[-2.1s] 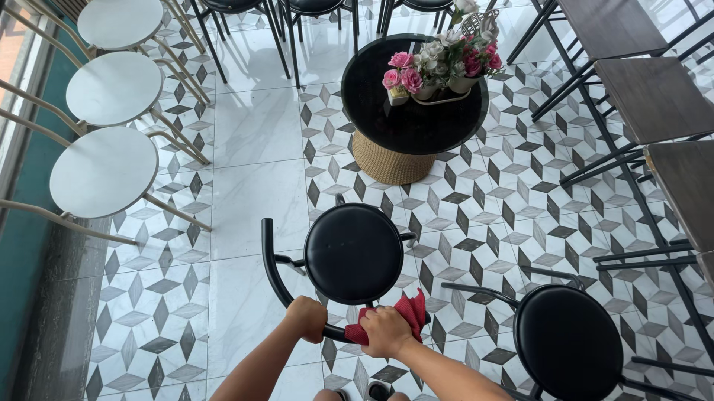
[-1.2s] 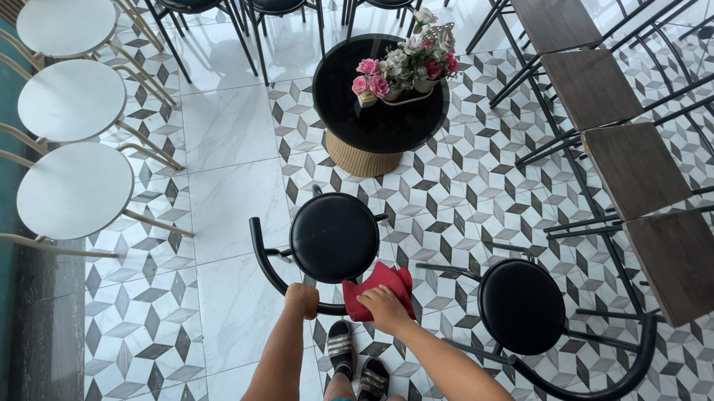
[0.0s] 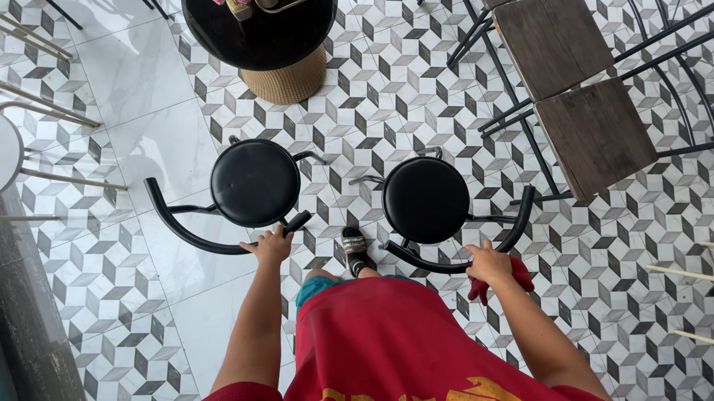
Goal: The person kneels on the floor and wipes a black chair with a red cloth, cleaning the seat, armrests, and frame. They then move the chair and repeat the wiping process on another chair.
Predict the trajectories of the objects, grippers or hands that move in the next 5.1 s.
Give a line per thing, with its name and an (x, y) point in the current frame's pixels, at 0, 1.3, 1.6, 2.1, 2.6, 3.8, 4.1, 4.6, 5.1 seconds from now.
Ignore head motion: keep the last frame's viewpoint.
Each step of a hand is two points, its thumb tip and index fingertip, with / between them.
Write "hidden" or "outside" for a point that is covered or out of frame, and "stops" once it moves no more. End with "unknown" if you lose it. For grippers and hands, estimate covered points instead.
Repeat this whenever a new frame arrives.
red cloth: (504, 278) (522, 264) (531, 263) (540, 266) (541, 267) (532, 272) (530, 298) (535, 319) (447, 390)
black round-seat chair: (254, 185) (313, 244) (323, 247) (321, 255) (324, 261) (332, 267) (342, 266) stops
black round-seat chair: (425, 200) (443, 205) (452, 200) (452, 203) (453, 202) (445, 200) (463, 188) stops
left hand: (292, 231)/(281, 228) (378, 278)/(367, 268) (377, 308)/(358, 302) (385, 298)/(373, 300) (382, 309)/(372, 298) (402, 325)/(377, 306) (433, 327)/(423, 313) (532, 335)/(510, 307) outside/(426, 388)
right hand: (471, 272)/(467, 246) (490, 265)/(489, 248) (499, 267)/(497, 249) (509, 269)/(506, 253) (508, 269)/(506, 253) (505, 272)/(501, 251) (518, 278)/(515, 262) (543, 310)/(523, 299) (465, 396)/(457, 385)

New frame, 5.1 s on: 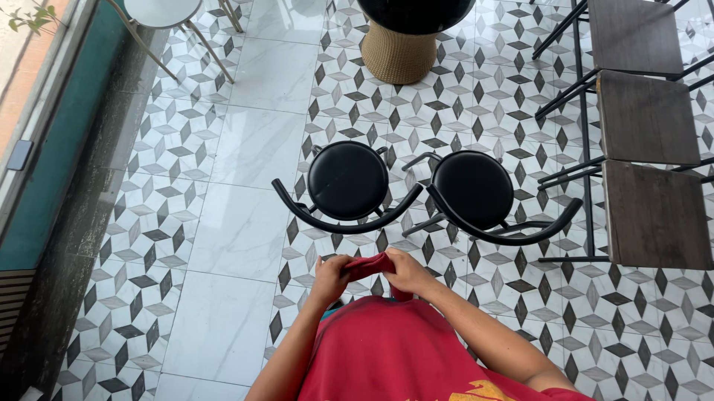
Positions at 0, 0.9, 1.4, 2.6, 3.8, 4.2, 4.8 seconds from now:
red cloth: (371, 268) (274, 257) (209, 211) (133, 82) outside outside outside
left hand: (350, 273)/(357, 265) (243, 255)/(244, 249) (190, 217)/(189, 216) (118, 85)/(109, 67) outside outside outside
right hand: (382, 273)/(381, 264) (276, 258)/(271, 255) (220, 201)/(212, 197) (148, 82)/(150, 80) outside outside outside

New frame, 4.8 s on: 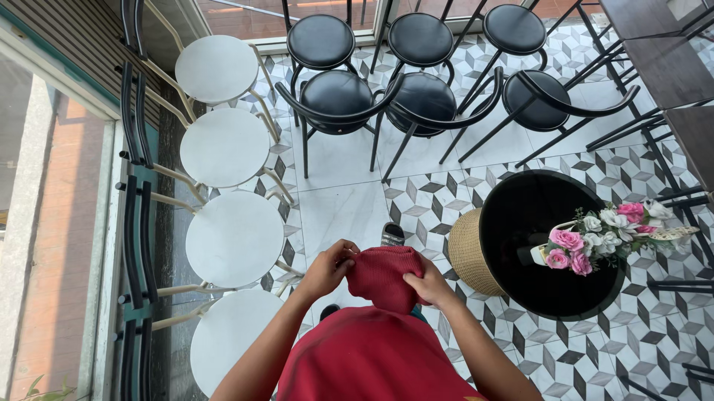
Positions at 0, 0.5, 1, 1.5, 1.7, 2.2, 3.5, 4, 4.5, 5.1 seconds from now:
red cloth: (385, 276) (424, 214) (436, 165) (437, 180) (442, 176) (461, 163) (400, 250) (412, 302) (431, 366) outside
black round-seat chair: (336, 101) (336, 101) (336, 101) (338, 116) (333, 116) (337, 118) (357, 193) (362, 240) (371, 297) (380, 342)
black round-seat chair: (421, 104) (421, 104) (421, 104) (421, 121) (421, 116) (439, 101) (444, 111) stops
left hand: (350, 262)/(355, 251) (354, 200)/(354, 194) (358, 159)/(349, 147) (365, 164)/(351, 153) (357, 161)/(345, 161) (356, 166)/(345, 165) (352, 255)/(353, 247) (363, 311)/(363, 298) (373, 383)/(377, 362) outside
right hand: (405, 275)/(401, 257) (421, 206)/(426, 196) (434, 166)/(439, 147) (429, 174)/(438, 168) (435, 170)/(443, 165) (458, 153)/(465, 142) (402, 242)/(393, 232) (417, 296)/(405, 282) (433, 359)/(421, 342) outside/(432, 396)

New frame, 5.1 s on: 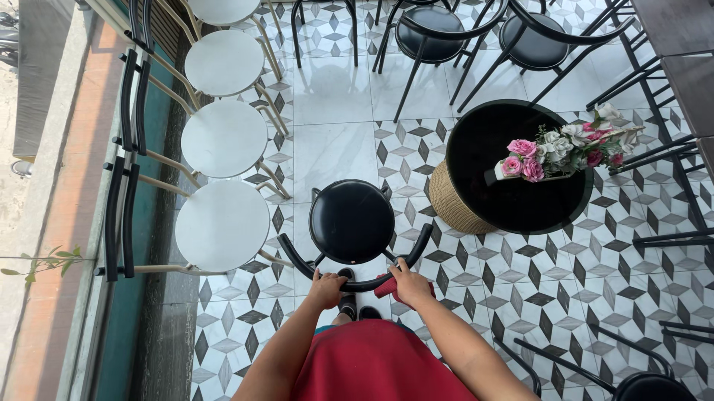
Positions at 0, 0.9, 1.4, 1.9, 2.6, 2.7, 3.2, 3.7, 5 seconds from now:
red cloth: (395, 287) (408, 398) outside outside outside outside outside outside (379, 341)
black round-seat chair: (351, 222) (361, 323) (362, 339) (360, 353) (374, 395) (371, 399) (365, 399) outside (365, 364)
left hand: (340, 293)/(348, 278) outside/(355, 387) outside outside outside outside outside/(272, 383) (292, 391)/(268, 367) (325, 382)/(325, 382)
right hand: (399, 281)/(391, 267) (416, 391)/(402, 369) outside outside outside outside outside outside (367, 362)/(367, 338)

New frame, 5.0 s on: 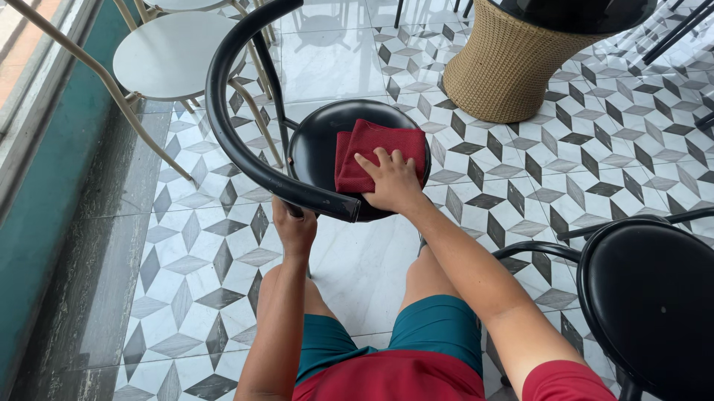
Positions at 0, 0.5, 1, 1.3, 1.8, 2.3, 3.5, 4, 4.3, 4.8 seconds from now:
red cloth: (377, 155) (356, 172) (351, 153) (370, 157) (363, 167) (355, 172) (399, 152) (388, 172) (365, 170) (395, 159)
left hand: (302, 198)/(299, 193) (302, 219)/(302, 214) (304, 221)/(304, 225) stops
right hand: (364, 194)/(360, 156) (336, 214)/(329, 173) (327, 188)/(325, 150) (349, 188)/(351, 151) (338, 207)/(338, 167) (330, 210)/(327, 172) (369, 167)/(376, 136) (362, 203)/(359, 167) (333, 203)/(339, 166) (367, 178)/(369, 147)

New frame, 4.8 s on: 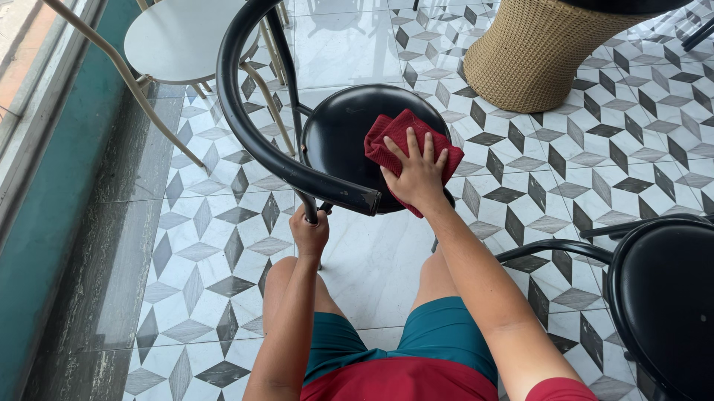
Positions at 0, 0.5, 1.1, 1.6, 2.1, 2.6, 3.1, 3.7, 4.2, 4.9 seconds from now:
red cloth: (411, 150) (399, 166) (388, 160) (396, 151) (418, 140) (401, 152) (393, 156) (392, 158) (385, 170) (371, 185)
left hand: (317, 213)/(319, 217) (316, 212)/(318, 217) (316, 213)/(320, 215) (318, 215)/(320, 218) (317, 215)/(319, 220) (315, 215)/(318, 218) (317, 216)/(319, 218) (316, 212)/(320, 209) (320, 213)/(320, 189) (327, 221)/(326, 222)
right hand: (381, 171)/(384, 138) (374, 200)/(372, 162) (359, 199)/(358, 162) (365, 177)/(370, 141) (386, 157)/(395, 123) (372, 182)/(374, 144) (366, 191)/(367, 152) (365, 197)/(362, 158) (362, 210)/(357, 172) (343, 227)/(339, 188)

